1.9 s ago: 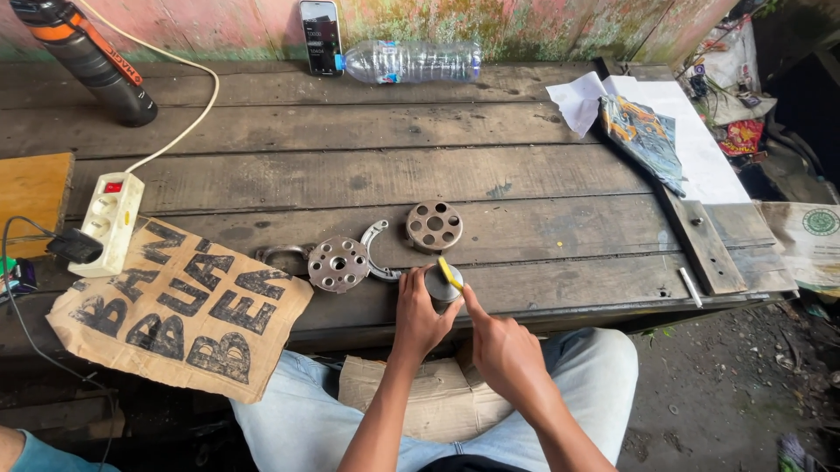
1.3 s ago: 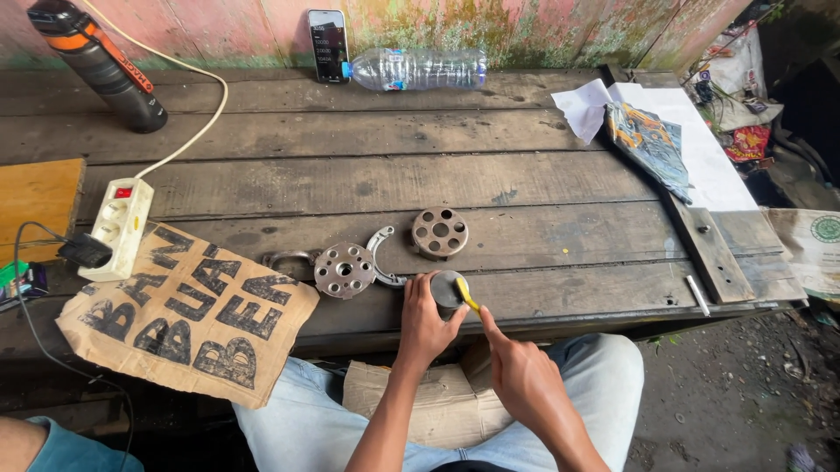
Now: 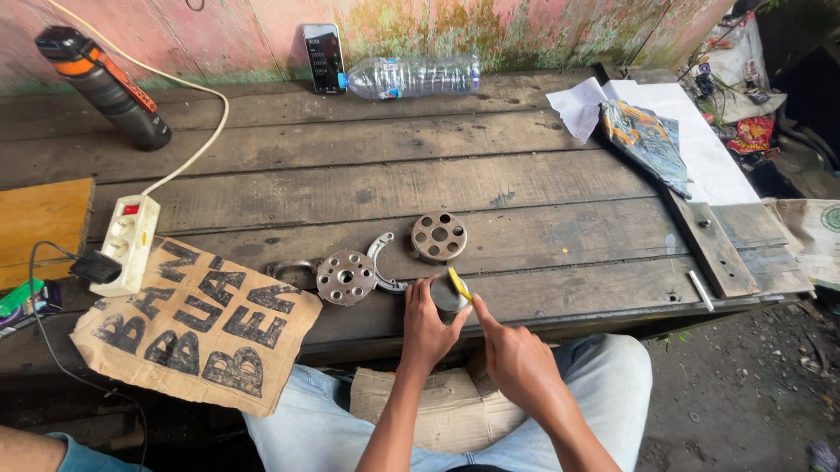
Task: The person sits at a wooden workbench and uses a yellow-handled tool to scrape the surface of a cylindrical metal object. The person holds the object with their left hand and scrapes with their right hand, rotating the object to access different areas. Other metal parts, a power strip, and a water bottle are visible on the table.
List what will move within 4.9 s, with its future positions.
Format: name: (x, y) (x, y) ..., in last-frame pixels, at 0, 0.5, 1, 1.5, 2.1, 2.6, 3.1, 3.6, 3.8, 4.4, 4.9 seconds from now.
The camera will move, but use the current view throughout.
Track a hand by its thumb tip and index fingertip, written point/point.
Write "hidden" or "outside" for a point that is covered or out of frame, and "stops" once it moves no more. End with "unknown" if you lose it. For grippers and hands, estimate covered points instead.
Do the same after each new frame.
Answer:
right hand: (493, 336)/(476, 297) (503, 349)/(486, 308) (491, 326)/(473, 289) (492, 335)/(477, 295) (497, 326)/(479, 288) (490, 333)/(473, 294) (500, 349)/(483, 308) (489, 331)/(471, 290) (502, 351)/(485, 309) (490, 333)/(474, 289) (503, 352)/(488, 310)

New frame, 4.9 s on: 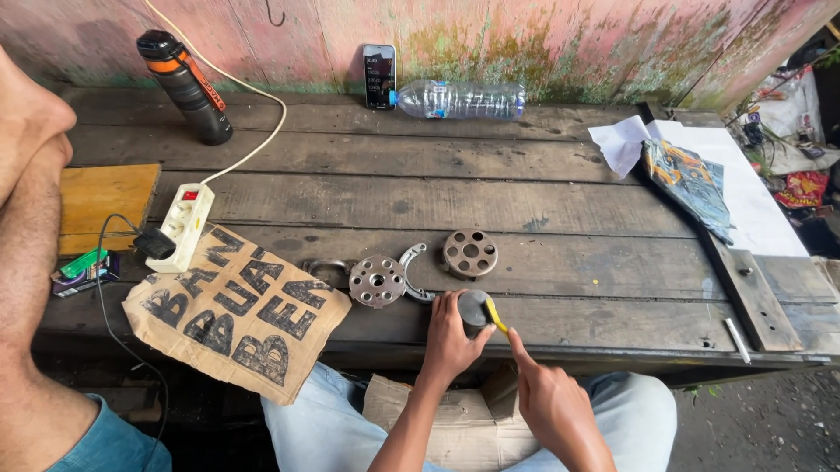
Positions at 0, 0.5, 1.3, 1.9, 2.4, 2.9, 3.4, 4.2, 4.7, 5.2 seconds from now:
yellow-handled brush: (504, 329) (498, 319) (492, 308) (509, 331) (494, 310) (505, 329) (506, 324) (496, 311) (485, 328) (485, 336)
right hand: (524, 375)/(512, 331) (517, 360)/(504, 320) (512, 353)/(499, 308) (527, 380)/(516, 333) (516, 356)/(500, 312) (525, 375)/(512, 330) (526, 368)/(513, 325) (519, 352)/(500, 311) (512, 374)/(489, 333) (515, 379)/(489, 338)

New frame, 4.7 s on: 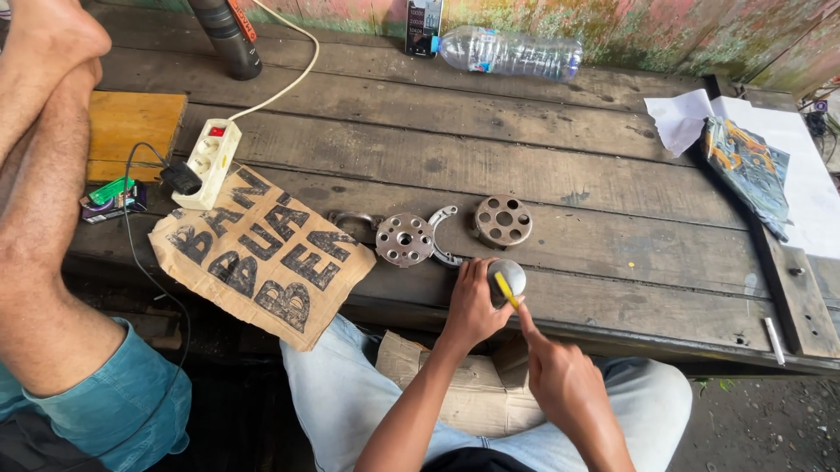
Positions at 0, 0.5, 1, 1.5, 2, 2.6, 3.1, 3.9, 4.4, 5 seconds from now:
yellow-handled brush: (514, 302) (513, 310) (526, 304) (557, 288) (519, 278) (520, 265) (526, 260) (521, 252) (539, 214) (552, 227)
left hand: (519, 298)/(496, 261) (521, 300)/(497, 261) (516, 301)/(498, 262) (517, 309)/(497, 260) (509, 307)/(512, 257) (511, 308)/(505, 257) (512, 306)/(506, 257) (520, 292)/(503, 241) (517, 239)/(529, 254) (528, 293)/(502, 234)
right hand: (538, 351)/(519, 307) (541, 356)/(518, 312) (540, 322)/(532, 299) (577, 300)/(567, 284) (529, 275)/(528, 273) (520, 259)/(530, 256) (531, 252)/(535, 248) (521, 248)/(531, 239) (537, 203)/(581, 148) (558, 209)/(554, 215)

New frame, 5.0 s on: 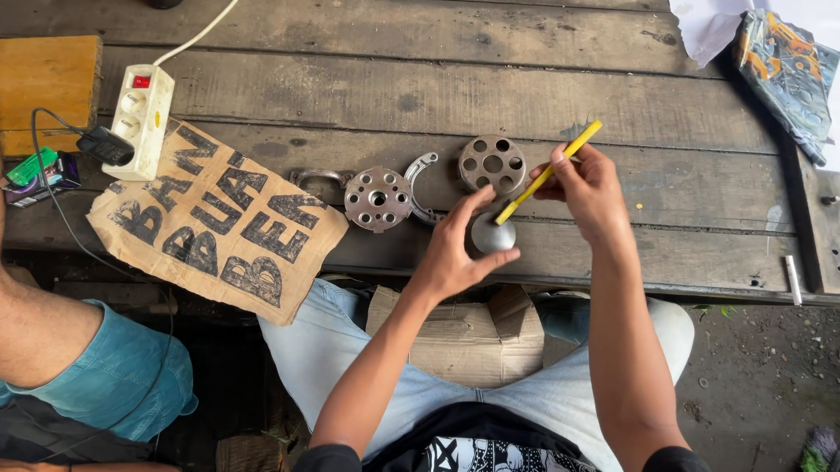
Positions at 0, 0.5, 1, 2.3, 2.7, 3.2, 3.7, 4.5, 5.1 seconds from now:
yellow-handled brush: (549, 172) (535, 178) (514, 193) (499, 191) (497, 214) (508, 214) (524, 227) (521, 230) (517, 223)
smooth metal cylinder: (492, 235) (491, 240) (473, 250) stops
left hand: (520, 256)/(489, 187) (505, 261)/(477, 211) (486, 265)/(460, 225) (490, 273)/(458, 226) stops
right hand: (556, 150)/(551, 156) (545, 157)/(540, 162) (517, 174)/(516, 175) (500, 172)/(502, 169) (498, 197)/(500, 192) (506, 198)/(509, 193) (530, 213)/(530, 206) (533, 210)/(534, 205) (521, 206)/(521, 202)

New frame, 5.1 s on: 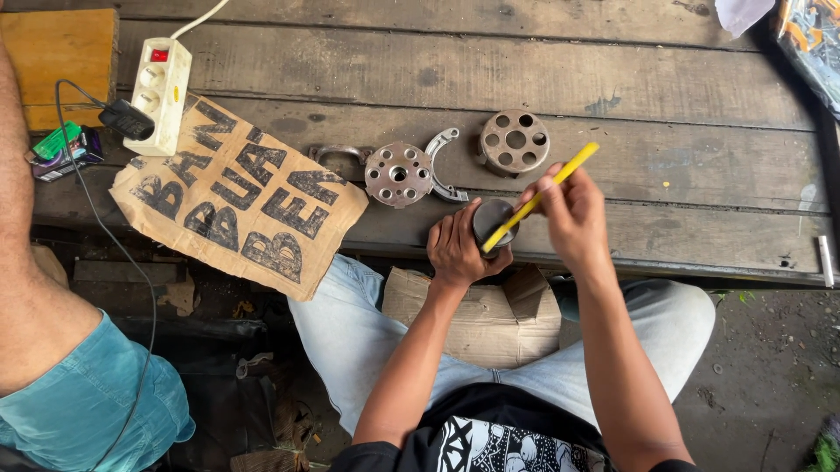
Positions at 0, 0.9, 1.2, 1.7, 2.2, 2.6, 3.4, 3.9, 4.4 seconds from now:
yellow-handled brush: (539, 197) (542, 188) (539, 189) (535, 188) (549, 169) (523, 179) (506, 183) (523, 200) (546, 208)
right hand: (544, 179)/(544, 175) (550, 168)/(547, 168) (545, 168)/(543, 168) (543, 167)/(541, 166) (555, 148)/(553, 149) (522, 158)/(524, 155) (499, 168)/(504, 159) (520, 182)/(523, 176) (555, 191)/(553, 185)

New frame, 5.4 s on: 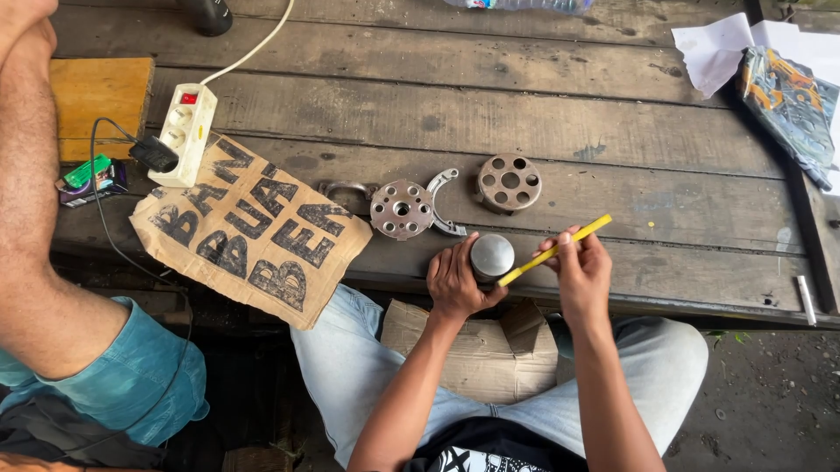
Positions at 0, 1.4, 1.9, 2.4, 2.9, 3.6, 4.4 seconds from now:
yellow-handled brush: (554, 250) (540, 222) (531, 208) (529, 200) (528, 198) (535, 205) (558, 208)
right hand: (566, 237)/(563, 231) (547, 206)/(547, 203) (539, 191)/(538, 191) (536, 184)/(535, 181) (539, 181)/(537, 179) (544, 187)/(542, 187) (571, 193)/(568, 192)

